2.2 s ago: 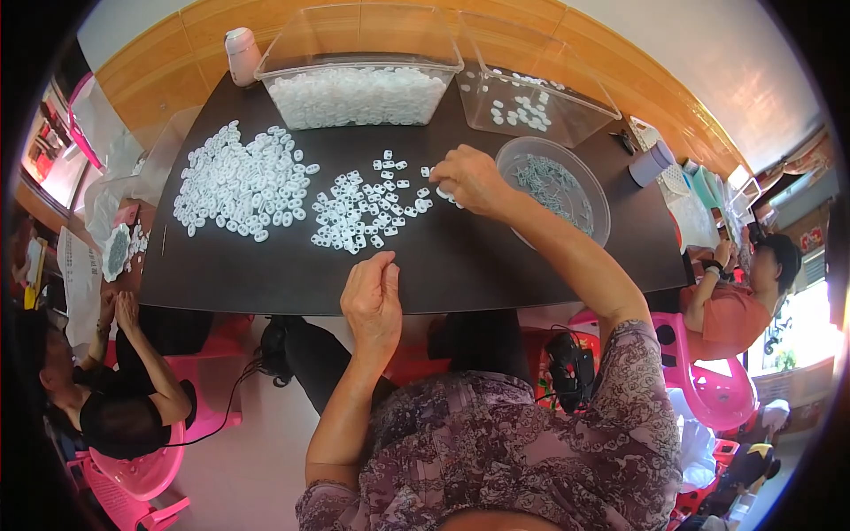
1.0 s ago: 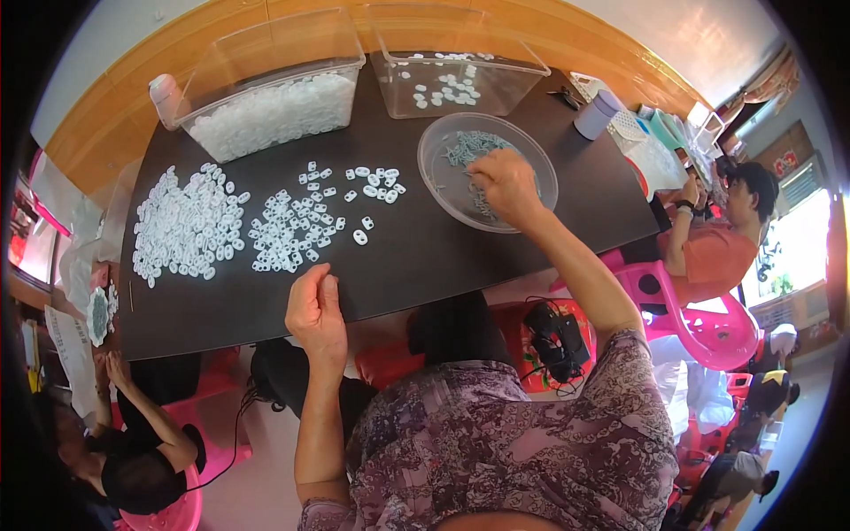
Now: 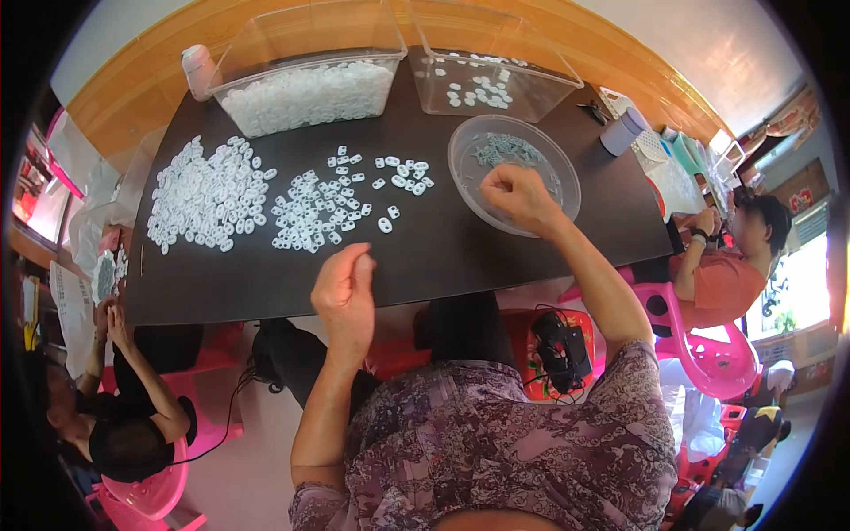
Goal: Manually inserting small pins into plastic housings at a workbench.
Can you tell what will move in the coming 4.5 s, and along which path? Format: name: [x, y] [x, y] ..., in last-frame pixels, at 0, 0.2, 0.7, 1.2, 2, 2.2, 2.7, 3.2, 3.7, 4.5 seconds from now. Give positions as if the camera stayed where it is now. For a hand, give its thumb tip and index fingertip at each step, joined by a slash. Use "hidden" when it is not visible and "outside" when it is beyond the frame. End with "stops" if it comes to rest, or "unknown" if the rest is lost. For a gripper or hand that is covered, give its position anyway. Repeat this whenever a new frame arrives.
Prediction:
white rectangular two-hole plastic insert: [393, 212] [393, 212] [393, 212] hidden hidden hidden [345, 269] [354, 289] stops
small metal spring pin: hidden [433, 254] hidden hidden hidden [405, 224] [387, 253] [369, 284] [365, 291] [358, 288]
left hand: [363, 257]/[362, 247] [414, 253]/[420, 256] [401, 247]/[409, 265] [422, 220]/[417, 214] [415, 234]/[399, 214] [403, 238]/[395, 226] [353, 267]/[348, 258] [355, 287]/[359, 282] stops
right hand: [488, 193]/[492, 194] [449, 249]/[450, 250] [418, 261]/[419, 259] [448, 246]/[451, 247] [427, 219]/[428, 219] [412, 220]/[414, 217] [379, 255]/[380, 248] [382, 282]/[378, 280] [374, 293]/[374, 289] [366, 286]/[367, 289]

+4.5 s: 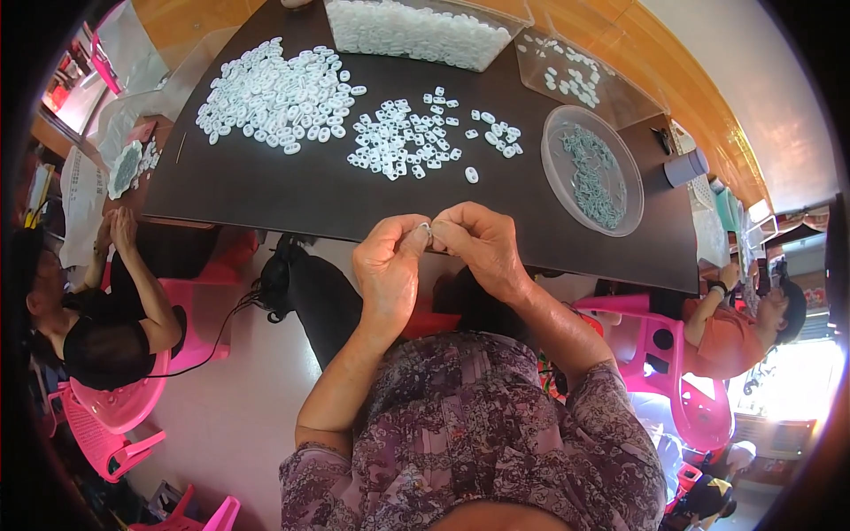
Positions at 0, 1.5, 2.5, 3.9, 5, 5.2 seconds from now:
white oval two-hole plastic housing: [471, 174] hidden [434, 211] [454, 225] [466, 232] [465, 235]
white rectangular two-hole plastic insert: [425, 228] [417, 212] [419, 224] [450, 229] [466, 241] [463, 241]
small metal spring pin: [430, 228] [426, 210] [426, 219] hidden hidden hidden
left hand: [427, 227]/[431, 225] [415, 212]/[418, 203] [419, 223]/[420, 211] [445, 226]/[446, 216] [453, 235]/[457, 219] [450, 235]/[455, 225]
right hand: [440, 228]/[438, 232] [469, 177]/[474, 169] [442, 207]/[436, 200] [460, 242]/[460, 222] [467, 245]/[475, 222] [464, 247]/[473, 223]

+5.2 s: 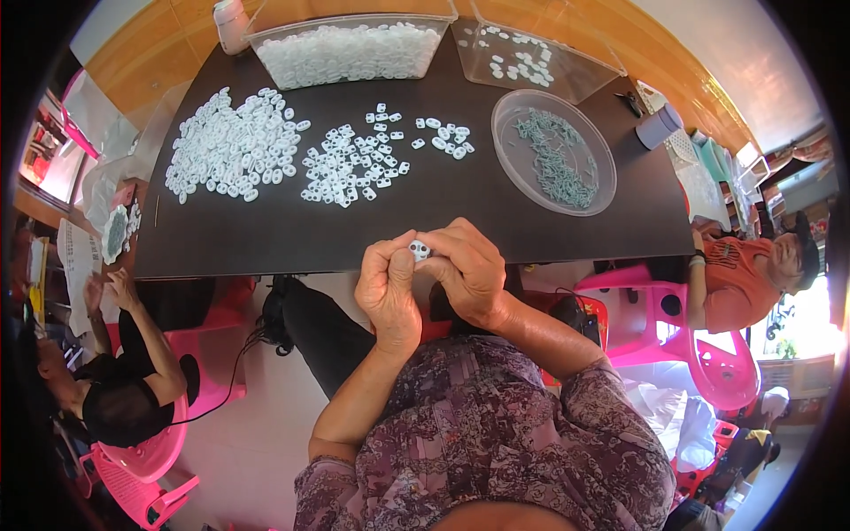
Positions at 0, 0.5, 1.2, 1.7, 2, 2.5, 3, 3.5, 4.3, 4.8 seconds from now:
white oval two-hole plastic housing: [420, 248] [422, 250] [422, 254] [432, 237] [441, 239] [525, 198] [560, 15] hidden hidden hidden
small metal spring pin: hidden hidden hidden hidden hidden hidden hidden hidden [579, 201] [567, 215]
left hand: [404, 252]/[409, 240] [405, 256]/[411, 243] [405, 257]/[411, 247] [413, 238]/[424, 232] [419, 242]/[407, 212] [183, 191]/[145, 177] [392, 198]/[347, 168] [401, 201]/[399, 181] [459, 199]/[466, 166] [455, 201]/[462, 168]
right hand: [422, 260]/[424, 236] [425, 257]/[430, 237] [425, 258]/[430, 240] [435, 241]/[439, 227] [447, 243]/[451, 231] [527, 201]/[529, 186] [554, 16]/[558, 4] [540, 119]/[537, 113] [587, 206]/[586, 199] [571, 221]/[574, 212]

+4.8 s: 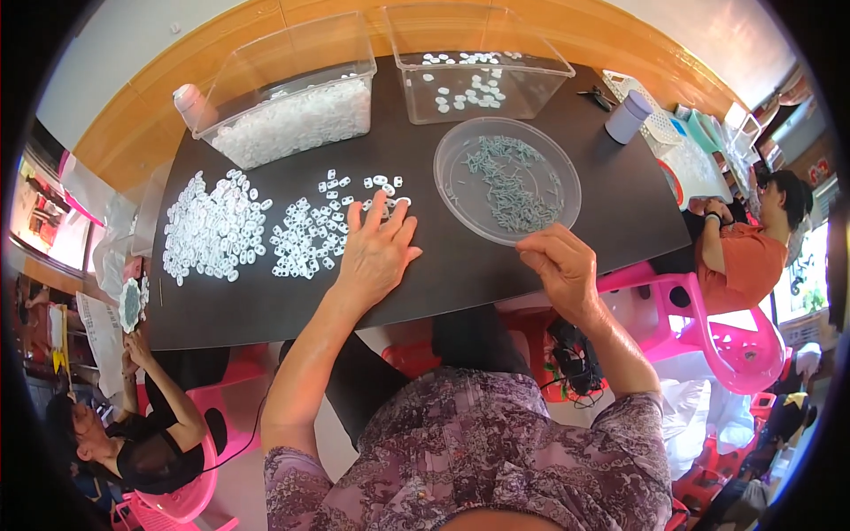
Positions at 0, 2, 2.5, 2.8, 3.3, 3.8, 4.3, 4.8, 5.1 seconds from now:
white oval two-hole plastic housing: [402, 202] [385, 249] stops
white rectangular two-hole plastic insert: hidden [388, 261] [385, 279] [376, 279] [384, 285] [382, 288] [383, 289] [375, 285] [376, 291]
small metal spring pin: [518, 250] hidden hidden [382, 275] [386, 284] [389, 291] [390, 291] hidden hidden
left hand: [414, 251]/[413, 219] [386, 272]/[387, 265] [387, 285]/[385, 282] [381, 285]/[376, 277] [388, 293]/[379, 283] [387, 289]/[383, 285] [383, 288]/[381, 285] [376, 287]/[377, 280] [378, 292]/[379, 288]
right hand: [525, 255]/[525, 245] [395, 261]/[395, 258] [392, 281]/[393, 278] [390, 279]/[390, 274] [394, 283]/[387, 276] [468, 186]/[467, 180] [470, 177]/[475, 177] [402, 278]/[398, 271] [391, 292]/[389, 288]

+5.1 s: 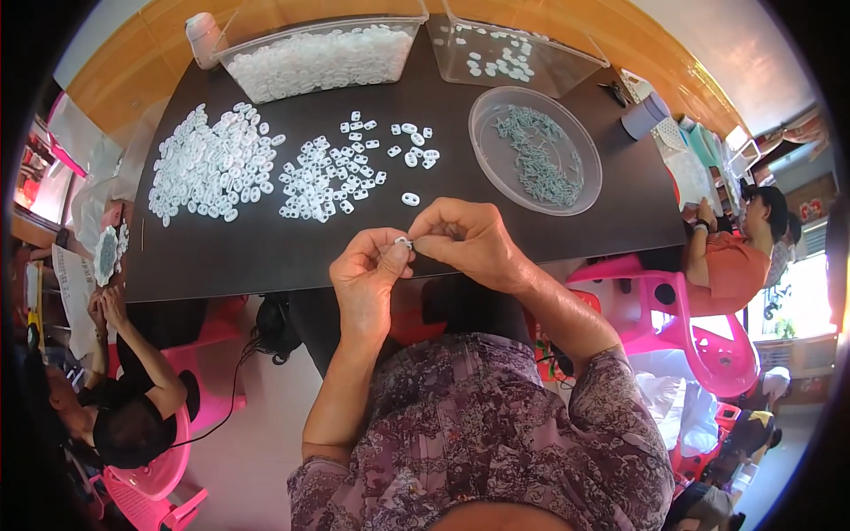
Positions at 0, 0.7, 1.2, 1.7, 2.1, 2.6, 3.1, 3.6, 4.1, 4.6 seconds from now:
white oval two-hole plastic housing: [410, 199] [410, 199] [410, 199] [410, 199] [411, 203] [404, 233] [403, 229] [402, 227] [394, 230] [390, 235]
white rectangular two-hole plastic insert: [402, 242] [399, 249] [398, 246] [386, 237] [383, 238] [387, 233] [384, 236] [390, 242] stops
small metal spring pin: [410, 243] [407, 246] [404, 246] [396, 234] [389, 232] [393, 229] [390, 231] [398, 236] [392, 239] hidden
left hand: [405, 242]/[405, 238] [403, 249]/[405, 249] [400, 248]/[404, 244] [385, 238]/[388, 234] [379, 238]/[382, 234] [380, 233]/[384, 231] [377, 236]/[379, 231] [390, 242]/[387, 231] stops
right hand: [419, 243]/[417, 239] [415, 249]/[413, 242] [409, 241]/[410, 242] [432, 197]/[428, 190] [418, 206]/[419, 197] [408, 223]/[404, 229] [409, 227]/[401, 223] [410, 223]/[402, 216] [403, 227]/[397, 221] [403, 234]/[394, 227]

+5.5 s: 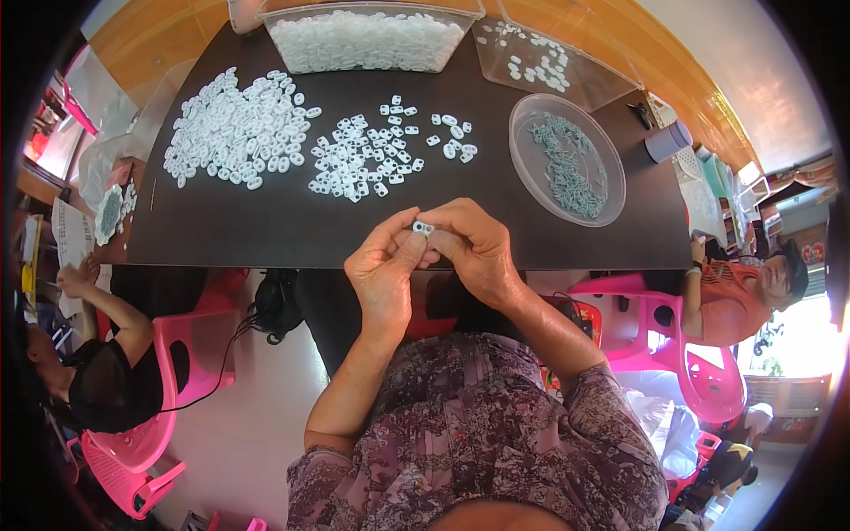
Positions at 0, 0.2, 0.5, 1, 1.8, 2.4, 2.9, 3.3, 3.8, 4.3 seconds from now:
white oval two-hole plastic housing: [422, 227] [422, 226] [427, 230] [427, 237] [428, 235] [421, 239] [422, 244] [418, 242] stops
white rectangular two-hole plastic insert: [425, 234] [427, 235] [429, 237] [430, 243] [427, 245] [421, 249] [422, 251] stops
left hand: [422, 233]/[417, 213] [416, 231]/[411, 210] [414, 236]/[416, 218] [415, 240]/[415, 227] [419, 243]/[417, 219] [414, 245]/[411, 225] [411, 249]/[410, 234] [404, 246]/[405, 231] [403, 247]/[406, 232] [409, 255]/[405, 232]
right hand: [435, 234]/[426, 222] [432, 245]/[423, 218] [437, 242]/[431, 217] [437, 248]/[432, 224] [435, 247]/[435, 223] [426, 252]/[428, 224] [428, 252]/[427, 230] [422, 255]/[425, 226] stops

